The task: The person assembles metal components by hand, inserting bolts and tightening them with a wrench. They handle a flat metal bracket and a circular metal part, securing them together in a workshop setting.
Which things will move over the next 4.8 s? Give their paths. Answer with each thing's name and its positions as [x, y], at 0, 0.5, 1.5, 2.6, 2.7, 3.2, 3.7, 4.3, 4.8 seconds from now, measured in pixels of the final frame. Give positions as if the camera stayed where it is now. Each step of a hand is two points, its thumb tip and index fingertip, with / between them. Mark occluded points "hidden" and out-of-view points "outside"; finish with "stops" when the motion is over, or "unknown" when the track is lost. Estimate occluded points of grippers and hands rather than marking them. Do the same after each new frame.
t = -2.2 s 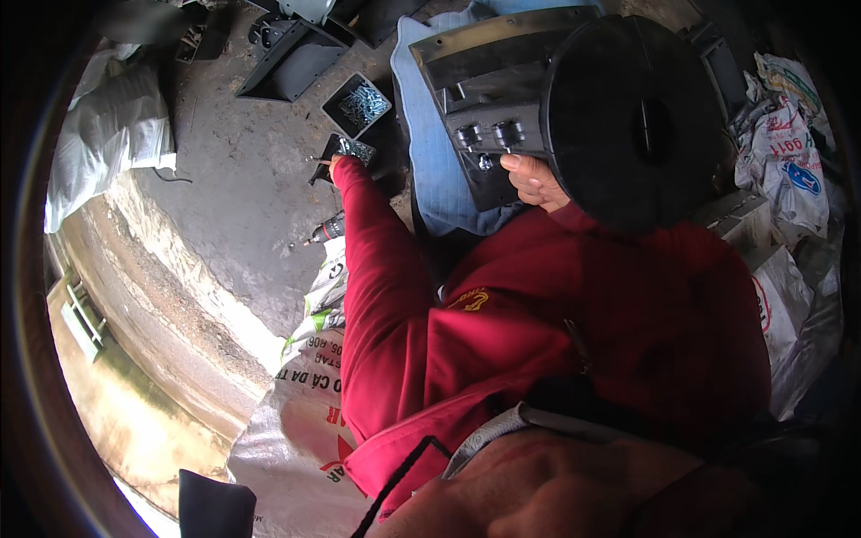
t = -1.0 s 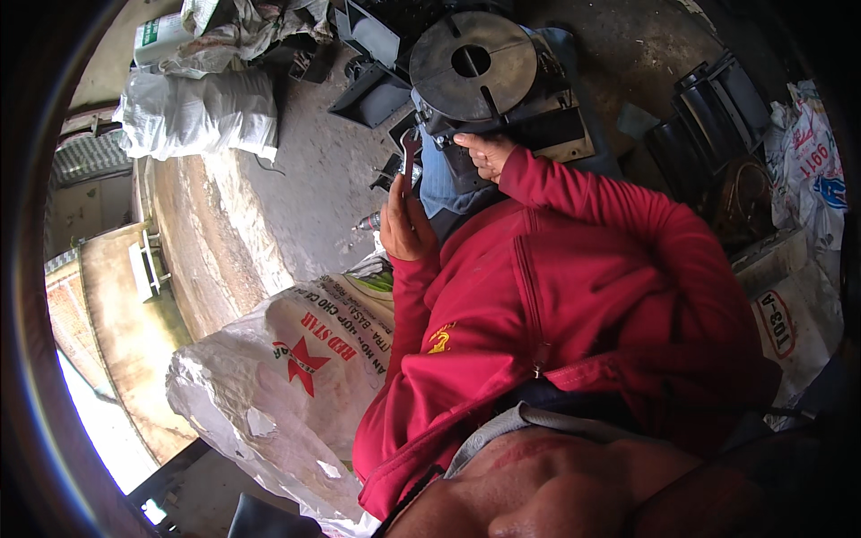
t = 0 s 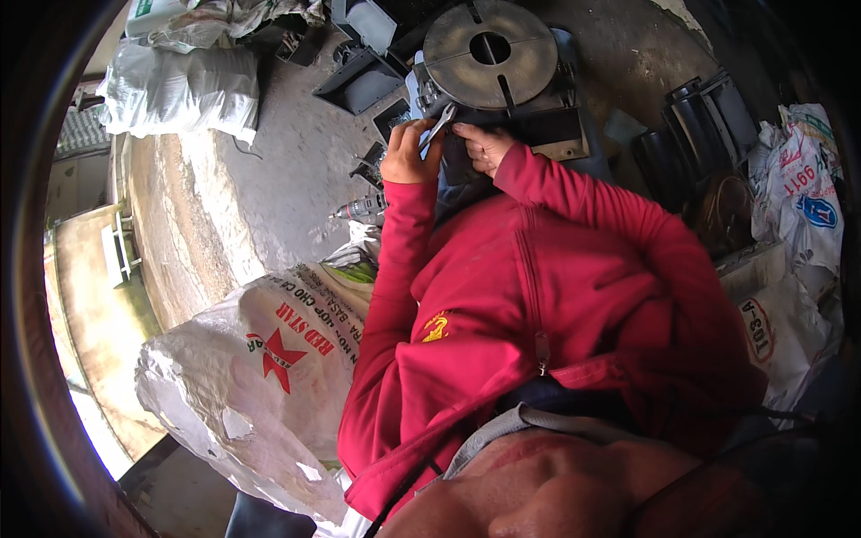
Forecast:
silver combination wrench: [437, 128] [438, 133] [422, 145] [419, 114] [418, 111] [418, 126] [437, 123] [437, 136] [404, 133]
left hand: [441, 134]/[428, 124] [444, 137]/[427, 128] [419, 163]/[416, 135] [446, 144]/[422, 85] [448, 142]/[422, 84] [422, 150]/[402, 122] [448, 134]/[438, 123] [449, 139]/[439, 132] [423, 139]/[423, 136]

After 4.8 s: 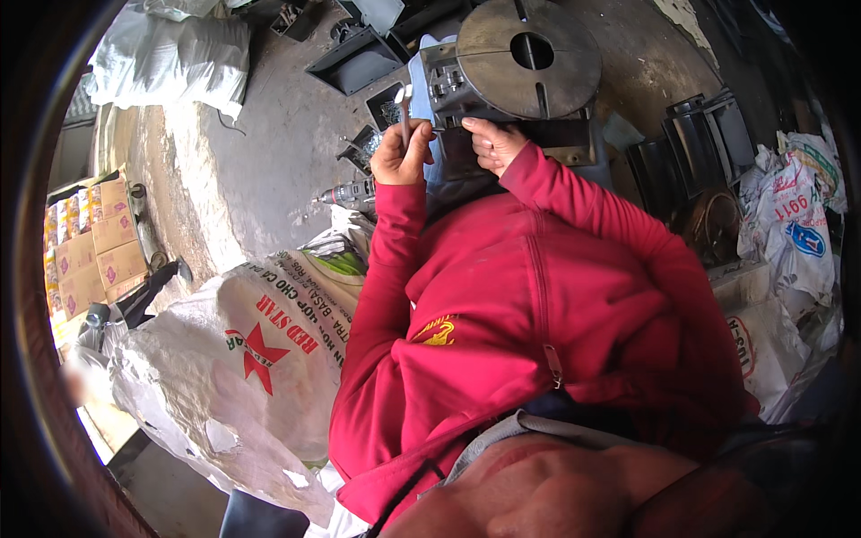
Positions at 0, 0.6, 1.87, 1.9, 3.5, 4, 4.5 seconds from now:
black metal bracket assembly with slotted disc: [517, 87] [518, 85] [525, 95] [525, 96] [508, 98] [498, 89] [498, 87]
silver combination wrench: [405, 121] [432, 107] [410, 140] [409, 140] [441, 138] [406, 125] [403, 141]
left hand: [425, 129]/[425, 126] [444, 122]/[435, 117] [418, 158]/[405, 150] [419, 158]/[406, 149] [442, 139]/[438, 126] [404, 148]/[399, 119] [410, 154]/[412, 121]

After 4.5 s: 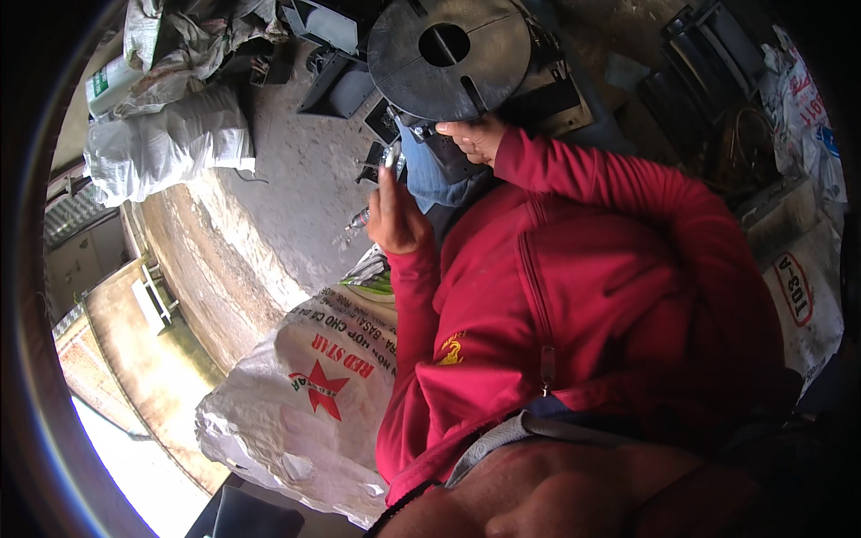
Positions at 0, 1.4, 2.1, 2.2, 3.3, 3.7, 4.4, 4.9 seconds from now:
black metal bracket assembly with slotted disc: [468, 77] [473, 71] [481, 70] [480, 69] [485, 63] [486, 63] [481, 72] [478, 75]
silver combination wrench: [390, 167] [427, 134] [440, 137] [431, 139] [433, 129] [424, 124] [412, 149] [418, 141]
left hand: [403, 174]/[390, 147] [433, 136]/[416, 129] [436, 138]/[419, 129] [438, 139]/[421, 128] [441, 134]/[420, 126] [433, 128]/[416, 124] [428, 130]/[417, 124] [430, 135]/[417, 129]

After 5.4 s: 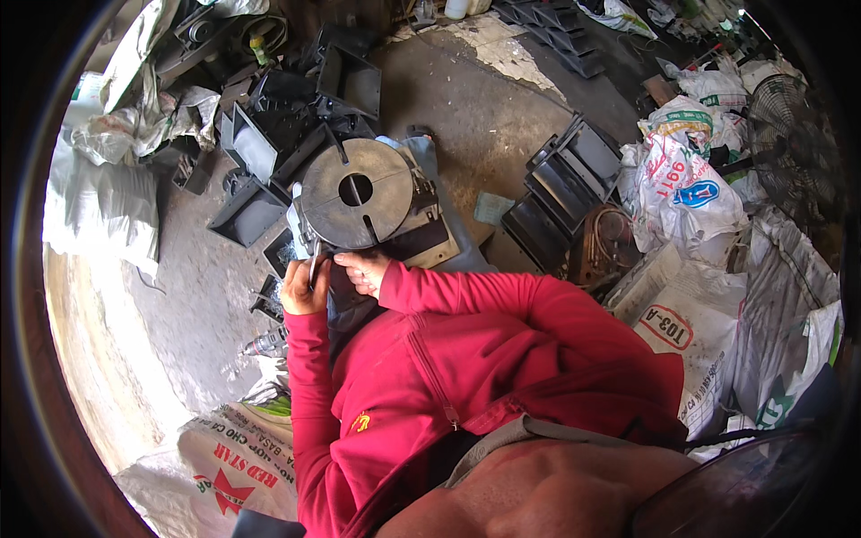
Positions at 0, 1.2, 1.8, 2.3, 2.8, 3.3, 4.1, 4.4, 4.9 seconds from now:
silver combination wrench: [315, 265] [350, 291] [305, 307] [296, 211] [285, 218] [288, 218] [316, 269] [324, 271] [325, 271]
left hand: [327, 264]/[319, 257] [345, 282]/[360, 294] [301, 285]/[315, 296] [306, 207]/[316, 202] [296, 214]/[303, 212] [299, 214]/[305, 210] [327, 259]/[312, 259] [330, 262]/[320, 259] [326, 268]/[319, 259]

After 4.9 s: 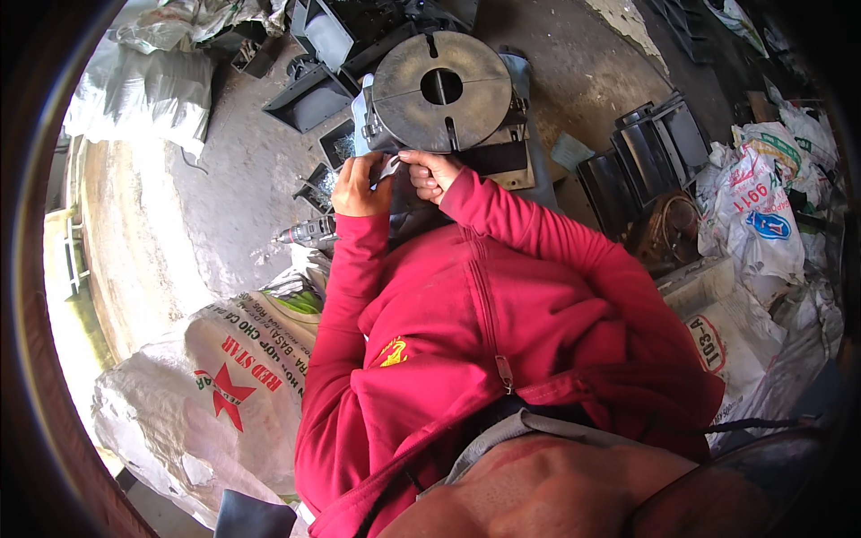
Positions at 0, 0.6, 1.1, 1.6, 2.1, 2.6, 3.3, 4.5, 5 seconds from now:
silver combination wrench: [385, 171] [377, 176] [366, 223] [361, 181] [376, 175] [342, 182] [374, 171] [418, 189] [425, 190]
left hand: [387, 168]/[381, 157] [373, 169]/[379, 153] [385, 223]/[385, 217] [366, 214]/[354, 188] [368, 211]/[365, 183] [356, 196]/[350, 185] [388, 169]/[378, 160] [427, 176]/[443, 204] [431, 175]/[449, 202]
right hand: [402, 154]/[411, 164] [393, 154]/[413, 166] [403, 151]/[418, 163] [403, 153]/[419, 163] [403, 156]/[414, 165] [406, 151]/[418, 162] [405, 152]/[416, 162] [412, 147]/[433, 179] [416, 154]/[422, 178]

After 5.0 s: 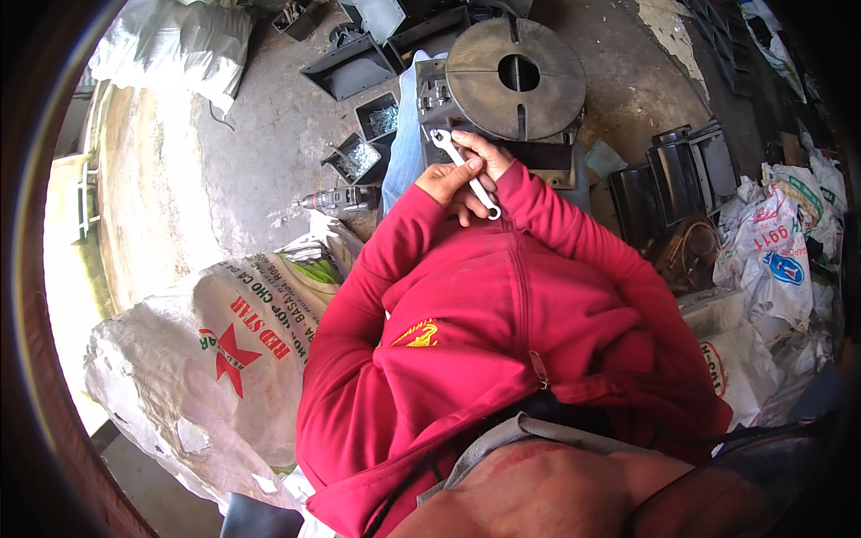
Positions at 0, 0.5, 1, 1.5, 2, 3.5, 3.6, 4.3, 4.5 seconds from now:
silver combination wrench: [465, 174] [420, 178] [454, 173] [412, 171] [461, 177] [425, 193] [429, 193] [399, 182] [440, 181]
left hand: [475, 159]/[488, 189] [430, 160]/[430, 178] [449, 155]/[460, 170] [424, 151]/[428, 166] [454, 156]/[460, 173] [419, 165]/[425, 180] [426, 166]/[432, 181] [411, 155]/[412, 170] [438, 157]/[440, 172]

